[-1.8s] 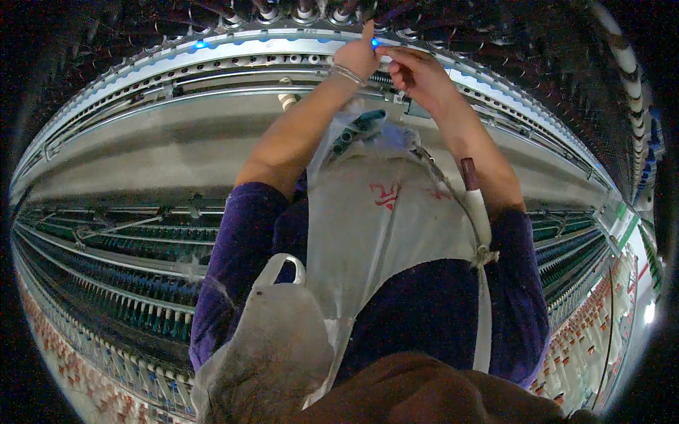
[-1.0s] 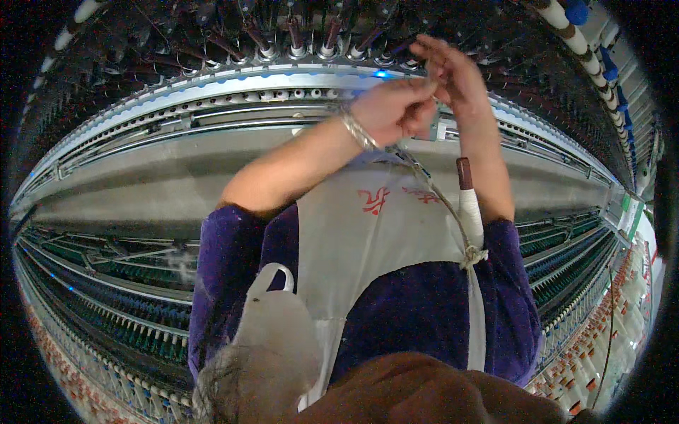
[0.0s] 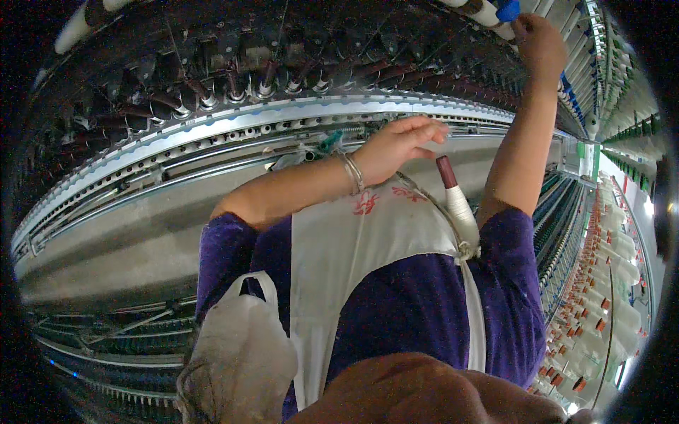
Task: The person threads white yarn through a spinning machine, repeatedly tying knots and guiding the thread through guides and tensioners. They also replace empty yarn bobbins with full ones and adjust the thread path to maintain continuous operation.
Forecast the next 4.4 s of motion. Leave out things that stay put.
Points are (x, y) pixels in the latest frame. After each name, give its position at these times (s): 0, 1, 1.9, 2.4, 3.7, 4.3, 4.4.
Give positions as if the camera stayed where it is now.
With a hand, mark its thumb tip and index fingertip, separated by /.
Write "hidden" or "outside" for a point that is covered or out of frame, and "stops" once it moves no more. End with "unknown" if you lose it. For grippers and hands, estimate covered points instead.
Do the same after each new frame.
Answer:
left hand: (431, 125)/(442, 137) (315, 187)/(321, 167) (287, 197)/(299, 177) (340, 205)/(346, 189) (252, 249)/(263, 237) (326, 292)/(336, 274) (347, 301)/(353, 278)

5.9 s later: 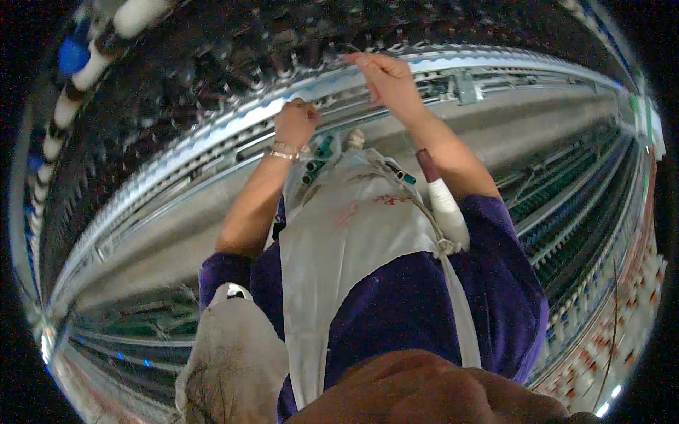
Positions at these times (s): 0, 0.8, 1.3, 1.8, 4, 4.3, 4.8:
left hand: (317, 114)/(311, 108) (283, 102)/(276, 104) (298, 72)/(300, 76) (313, 63)/(315, 65) (324, 84)/(322, 72) (328, 88)/(308, 67) (330, 69)/(339, 71)
right hand: (358, 62)/(345, 63) (327, 74)/(326, 63) (333, 81)/(329, 76) (361, 100)/(348, 100) (325, 78)/(312, 89) (356, 115)/(345, 127) (344, 9)/(327, 10)

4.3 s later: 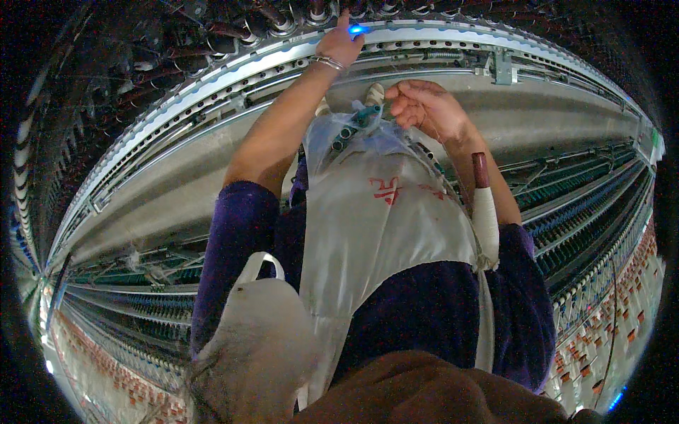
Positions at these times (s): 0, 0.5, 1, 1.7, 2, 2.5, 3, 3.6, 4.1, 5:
left hand: (363, 38)/(342, 12) (375, 19)/(385, 23) (380, 31)/(390, 39) (412, 186)/(431, 170) outside outside unknown
right hand: (403, 79)/(386, 89) outside outside unknown

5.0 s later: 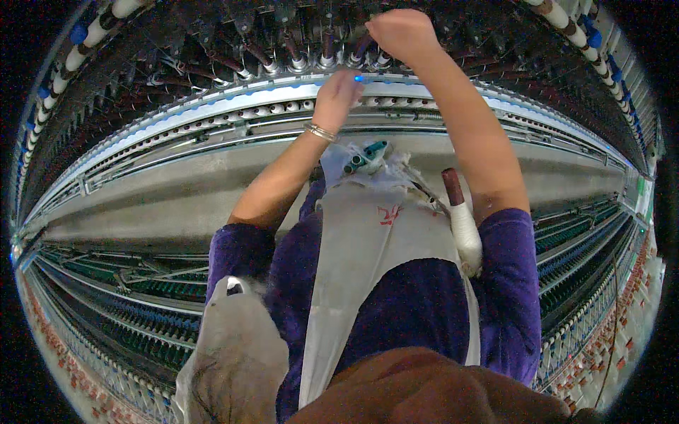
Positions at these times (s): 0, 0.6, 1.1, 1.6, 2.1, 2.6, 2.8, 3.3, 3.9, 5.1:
left hand: (350, 73)/(358, 78) (401, 183)/(399, 174) (387, 108)/(385, 103) (374, 5)/outside (396, 8)/(391, 17) (558, 120)/(554, 121) (579, 171)/(568, 164) (581, 147)/(577, 148) (627, 173)/(626, 170) unknown
right hand: (367, 32)/(380, 30) (389, 80)/(378, 86) outside unknown

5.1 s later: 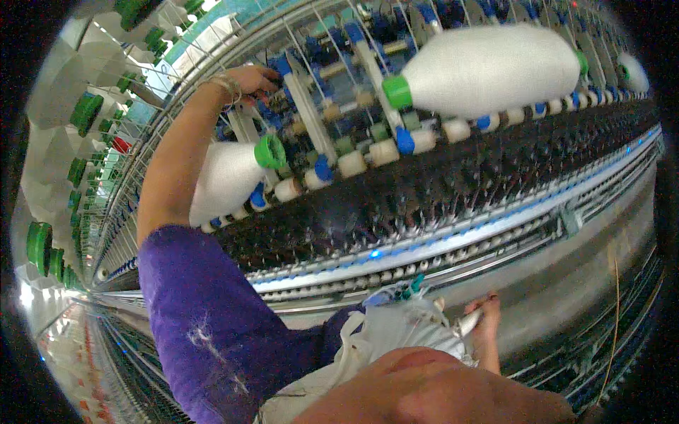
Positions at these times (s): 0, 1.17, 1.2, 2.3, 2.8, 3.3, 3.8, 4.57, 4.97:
empty green bobbin tube: hidden (381, 115) (393, 104) (490, 120) (269, 98) stops
full white yarn bobbin on green tube: (490, 72) (490, 72) (490, 72) (503, 129) (212, 25) outside hidden hidden hidden
full white yarn bobbin on green tube: (223, 180) (223, 180) (223, 180) (223, 180) (154, 201) (135, 226) (143, 221) stops
left hand: (261, 85)/(271, 76) (360, 277)/(352, 226) (364, 269)/(350, 222) (412, 99)/(390, 50) (206, 164)/(190, 149) (171, 207)/(161, 187) (281, 156)/(280, 150) (290, 156)/(286, 155) (243, 89)/(253, 90)
right hand: (490, 297)/(486, 295) (573, 169)/(578, 140) (578, 141)/(581, 112) (488, 298)/(487, 261) (278, 106)/(295, 89) outside outside unknown

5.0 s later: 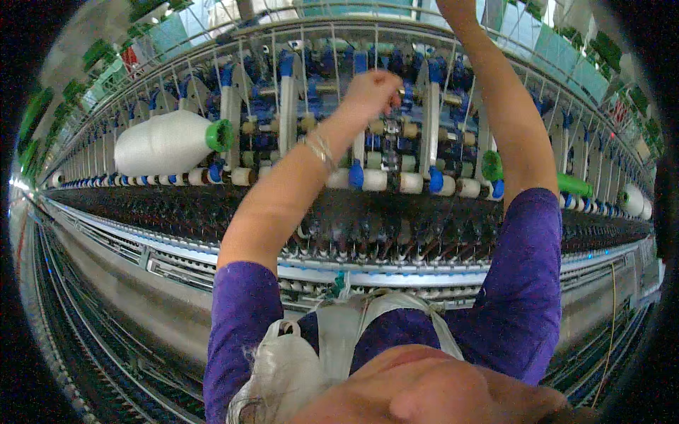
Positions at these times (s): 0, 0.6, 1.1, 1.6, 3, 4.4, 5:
white roving strand: hidden (432, 37) (417, 66) (419, 90) hidden (377, 106) (418, 158)
left hand: (399, 82)/(400, 87) (423, 55)/(418, 53) (403, 74)/(410, 84) (429, 118)/(413, 116) (357, 333)/(356, 326) (351, 74)/(364, 78) (414, 154)/(407, 149)
right hand: outside outside (422, 48)/(432, 53) (416, 81)/(436, 95) (404, 101)/(409, 102) (418, 66)/(411, 66) (407, 78)/(426, 94)

